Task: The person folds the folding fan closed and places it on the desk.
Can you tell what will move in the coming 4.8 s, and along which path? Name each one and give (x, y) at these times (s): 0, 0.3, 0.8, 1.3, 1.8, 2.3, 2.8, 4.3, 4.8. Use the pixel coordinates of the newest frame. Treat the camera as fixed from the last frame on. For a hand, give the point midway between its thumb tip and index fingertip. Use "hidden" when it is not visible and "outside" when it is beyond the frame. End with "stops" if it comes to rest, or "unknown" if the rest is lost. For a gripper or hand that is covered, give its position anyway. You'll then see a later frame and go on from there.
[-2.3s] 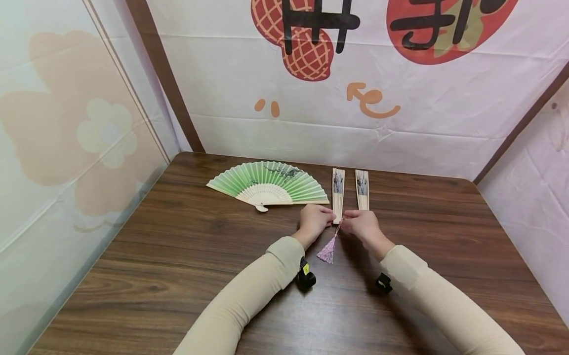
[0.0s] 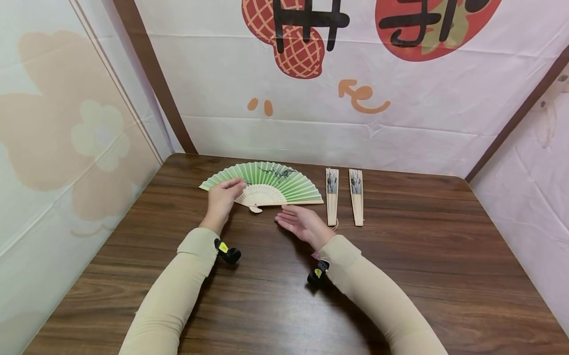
green folding fan: (260, 185) (260, 185) (262, 184) (261, 184) (262, 184) (262, 184) (261, 184) (270, 176) (272, 178)
left hand: (232, 181) (215, 179) (191, 181) (185, 182) (187, 182) (189, 181) (186, 181) (197, 180) (200, 178)
right hand: (272, 208) (269, 205) (268, 204) (265, 202) (263, 200) (262, 200) (263, 200) (278, 205) (280, 206)

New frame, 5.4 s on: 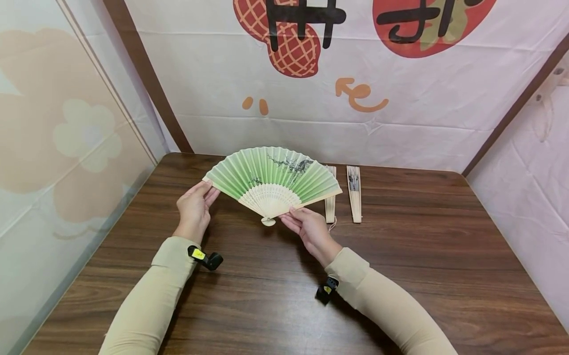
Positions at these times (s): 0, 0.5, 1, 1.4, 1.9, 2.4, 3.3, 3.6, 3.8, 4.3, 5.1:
green folding fan: (270, 182) (272, 184) (273, 186) (273, 187) (273, 189) (272, 191) (272, 194) stops
left hand: (200, 180) (202, 181) (204, 180) (205, 180) (207, 180) (209, 180) (212, 180) (213, 180) stops
right hand: (278, 210) (280, 210) (279, 211) (279, 212) (279, 214) (277, 216) (276, 219) stops

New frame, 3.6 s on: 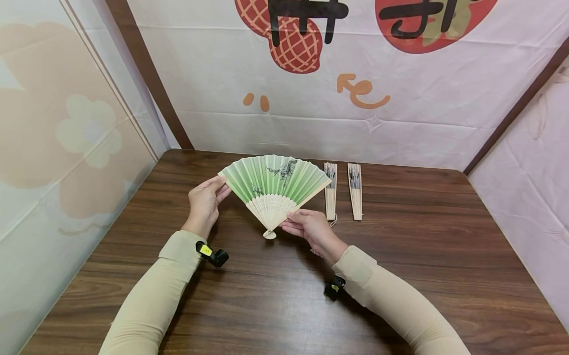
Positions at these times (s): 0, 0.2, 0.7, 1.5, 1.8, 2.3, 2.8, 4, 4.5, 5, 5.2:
green folding fan: (273, 191) (273, 192) (273, 193) (273, 195) (273, 197) (273, 199) (273, 201) (271, 206) stops
left hand: (213, 177) (214, 177) (215, 178) (217, 178) (219, 178) (221, 178) (223, 178) (228, 181) stops
right hand: (276, 217) (275, 216) (274, 216) (274, 218) (273, 219) (272, 221) (271, 223) (268, 228) stops

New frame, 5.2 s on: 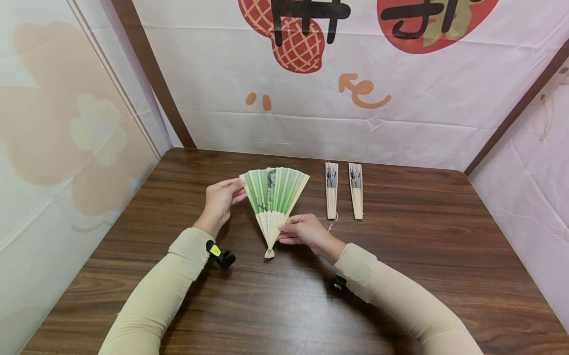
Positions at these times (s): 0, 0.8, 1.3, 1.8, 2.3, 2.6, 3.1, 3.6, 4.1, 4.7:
left hand: (232, 180) (235, 180) (236, 182) (239, 184) (239, 182) (240, 180) (244, 182) (245, 182) stops

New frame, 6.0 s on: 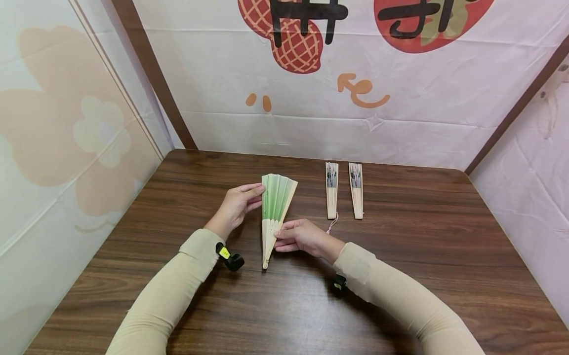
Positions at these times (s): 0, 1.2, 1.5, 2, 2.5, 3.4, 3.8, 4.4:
green folding fan: (273, 217) (274, 218) (274, 217) (274, 217) (276, 218) (278, 206) (282, 200) (293, 186)
left hand: (252, 187) (262, 191) (261, 191) (260, 191) (263, 192) (263, 180) (268, 184) (276, 197)
right hand: (265, 235) (261, 236) (261, 234) (262, 232) (262, 233) (265, 235) (268, 226) (278, 208)

